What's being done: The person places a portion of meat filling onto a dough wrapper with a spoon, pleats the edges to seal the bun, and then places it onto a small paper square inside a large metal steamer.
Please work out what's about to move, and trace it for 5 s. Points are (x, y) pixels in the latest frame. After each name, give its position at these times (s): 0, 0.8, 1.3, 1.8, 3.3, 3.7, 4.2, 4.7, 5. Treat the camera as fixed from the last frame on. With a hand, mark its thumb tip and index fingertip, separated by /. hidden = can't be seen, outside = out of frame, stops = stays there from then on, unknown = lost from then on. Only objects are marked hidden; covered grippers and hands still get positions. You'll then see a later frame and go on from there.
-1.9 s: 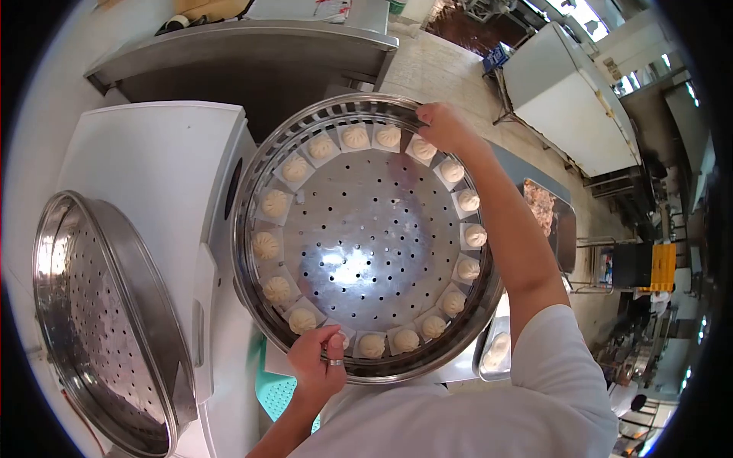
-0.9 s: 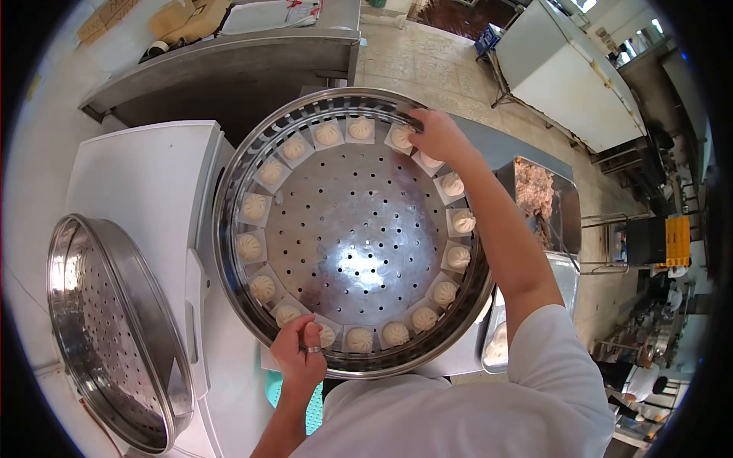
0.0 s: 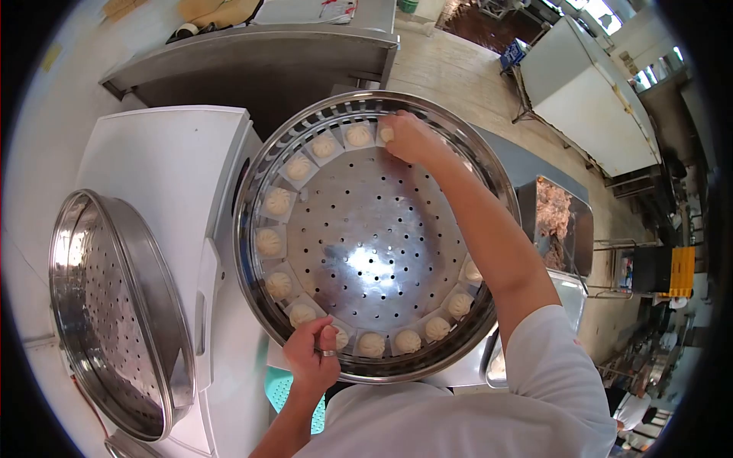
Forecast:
left hand: (329, 328)/(328, 321) (327, 330)/(327, 324) (326, 330)/(326, 324) (331, 331)/(328, 326) (332, 332)/(330, 326) (341, 329)/(337, 321) (379, 346)/(371, 337) (287, 168)/(271, 170) (296, 147)/(276, 156)
right hand: (393, 143)/(386, 125) (365, 143)/(355, 125) (330, 153)/(317, 138) (300, 180)/(286, 162) (451, 172)/(451, 167) (528, 324)/(528, 329) (549, 356)/(548, 354) (522, 291)/(527, 266) (497, 250)/(504, 237)

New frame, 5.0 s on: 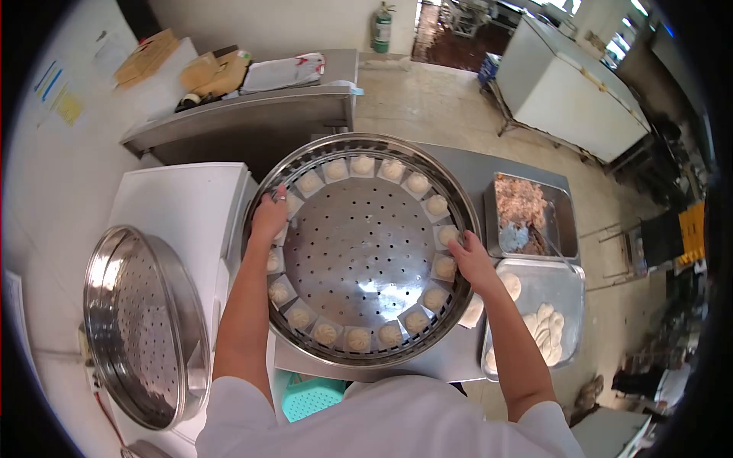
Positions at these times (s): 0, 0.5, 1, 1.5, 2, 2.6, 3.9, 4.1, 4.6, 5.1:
large metal steamer with buns: (362, 250) (362, 252) (362, 252) (362, 253) (362, 252) (366, 251) (392, 264) stops
left hand: (281, 186)/(270, 196) (287, 185)/(270, 197) (288, 185)/(272, 200) (289, 186)/(270, 201) (291, 187)/(270, 203) (292, 199)/(267, 196) (554, 409)/(555, 403) (563, 391)/(563, 384) (527, 347)/(524, 340) (532, 361)/(527, 354)
right hand: (452, 241)/(464, 231) (449, 237)/(462, 236) (449, 234)/(459, 240) (447, 234)/(461, 240) (446, 236)/(461, 238) (448, 250)/(469, 239) (560, 418)/(558, 417) (565, 397)/(563, 395) (577, 333)/(574, 331) (528, 328)/(529, 320)

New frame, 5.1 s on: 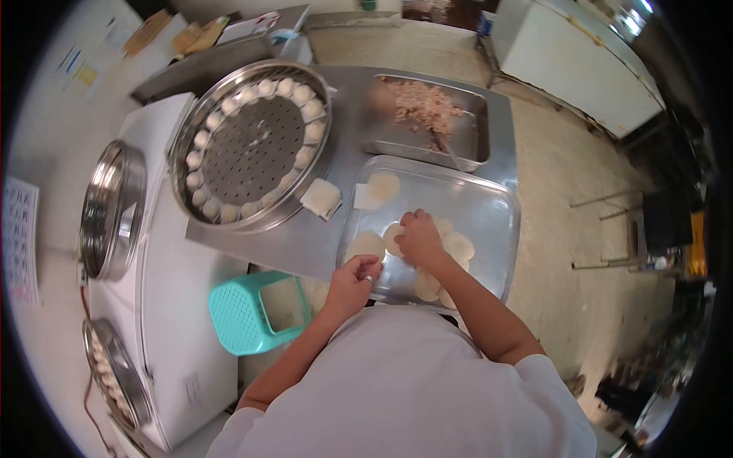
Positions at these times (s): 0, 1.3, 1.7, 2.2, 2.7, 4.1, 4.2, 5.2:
round dough wrapper: (395, 239) (405, 269) (363, 252) (376, 279) (410, 313) (436, 281) (430, 284) (408, 263)
left hand: (377, 268)/(377, 260) (411, 262)/(412, 264) (352, 228)/(365, 239) (382, 265)/(381, 275) (413, 316)/(413, 315) (443, 285)/(446, 280) (436, 288)/(438, 283) (412, 252)/(416, 253)
right hand: (400, 237)/(404, 228) (420, 259)/(418, 260) (371, 234)/(370, 241) (392, 270)/(391, 271) (431, 309)/(430, 308) (453, 291)/(450, 286) (448, 292)/(447, 286) (424, 276)/(423, 278)

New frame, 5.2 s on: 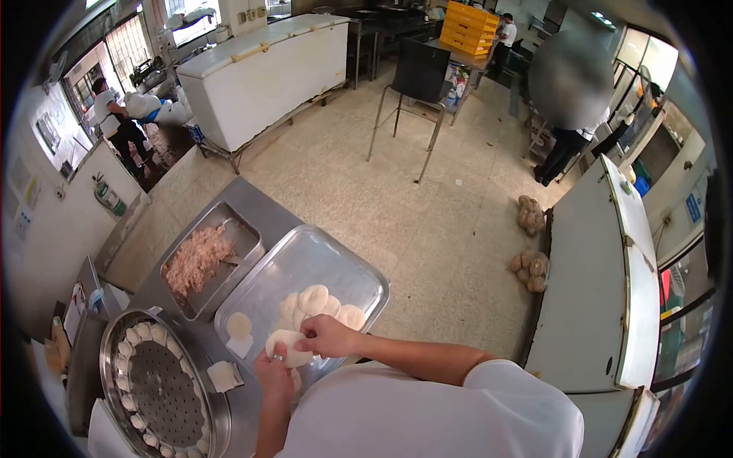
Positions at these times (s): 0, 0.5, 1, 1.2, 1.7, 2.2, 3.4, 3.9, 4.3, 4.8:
round dough wrapper: (289, 348) (300, 351) (302, 341) (292, 345) (272, 362) (264, 370) (259, 372) (267, 374) (255, 377) (235, 366)
flat metal filling spoon: (236, 261) (236, 261) (236, 261) (236, 261) (236, 261) (225, 263) (213, 259) (209, 275) (208, 291) (206, 291)
left hand: (278, 342)/(285, 337) (283, 345)/(293, 341) (276, 335)/(295, 331) (288, 345)/(292, 336) (266, 359)/(270, 352) (247, 368)/(261, 360) (244, 369)/(258, 359) (252, 371)/(265, 362) (241, 375)/(253, 364) (218, 361)/(232, 350)
right hand: (299, 344)/(304, 344) (302, 338)/(308, 344) (306, 327)/(305, 332) (298, 339)/(296, 335) (264, 318)/(263, 316) (237, 261)/(238, 259) (214, 254)/(214, 253) (219, 267)/(219, 266) (215, 284)/(213, 284) (211, 282)/(207, 285)

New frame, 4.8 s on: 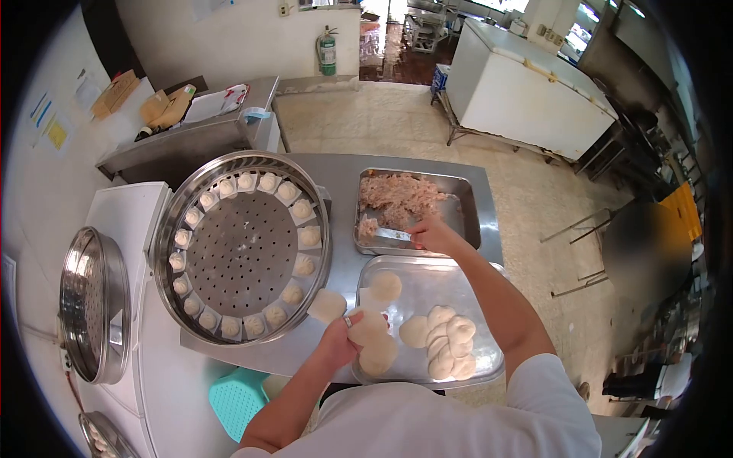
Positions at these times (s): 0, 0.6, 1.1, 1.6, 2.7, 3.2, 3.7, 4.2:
round dough wrapper: (368, 327) (394, 269) (407, 291) (407, 300) (436, 352) (425, 356) (405, 329) (391, 322)
flat metal filling spoon: (393, 235) (430, 289) (441, 309) (439, 317) (477, 379) (486, 337) (438, 228) (426, 230)
left hand: (359, 310)/(377, 311) (369, 250)/(396, 249) (383, 264)/(415, 273) (382, 270)/(418, 280) (442, 344)/(451, 340) (429, 350)/(435, 342) (408, 324)/(413, 320) (393, 317)/(401, 313)
right hand: (415, 240)/(404, 235) (453, 313)/(441, 297) (469, 334)/(456, 317) (460, 338)/(450, 322) (472, 409)/(477, 393) (496, 364)/(494, 353) (456, 243)/(452, 239) (448, 236)/(447, 239)

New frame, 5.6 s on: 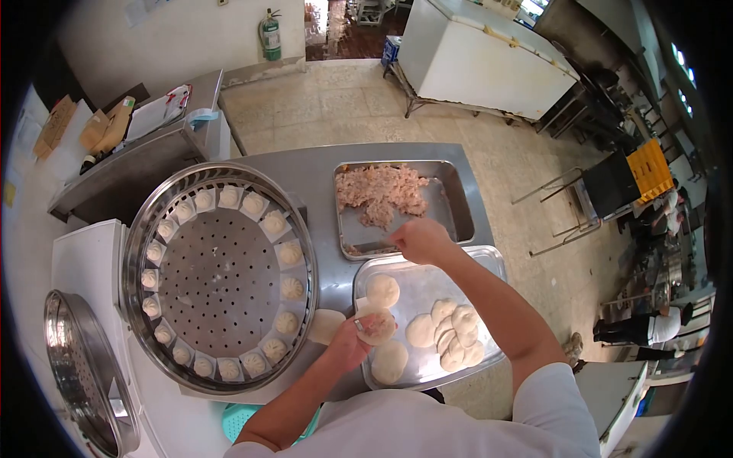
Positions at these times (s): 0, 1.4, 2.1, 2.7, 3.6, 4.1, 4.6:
round dough wrapper: (374, 325) (456, 292) (386, 232) (439, 272) (455, 333) (438, 308) (399, 288)
flat metal filling spoon: (371, 245) (485, 311) (447, 260) (480, 294) (494, 352) (476, 320) (462, 288)
left hand: (371, 316)/(385, 311) (442, 270)/(460, 272) (386, 222)/(390, 218) (421, 250)/(448, 252) (449, 297)/(468, 319) (414, 283)/(445, 288) (388, 271)/(403, 270)
right hand: (408, 247)/(397, 246) (501, 333)/(496, 319) (464, 284)/(455, 284) (492, 327)/(490, 308) (524, 358)/(519, 355) (496, 342)/(493, 334) (494, 316)/(490, 303)

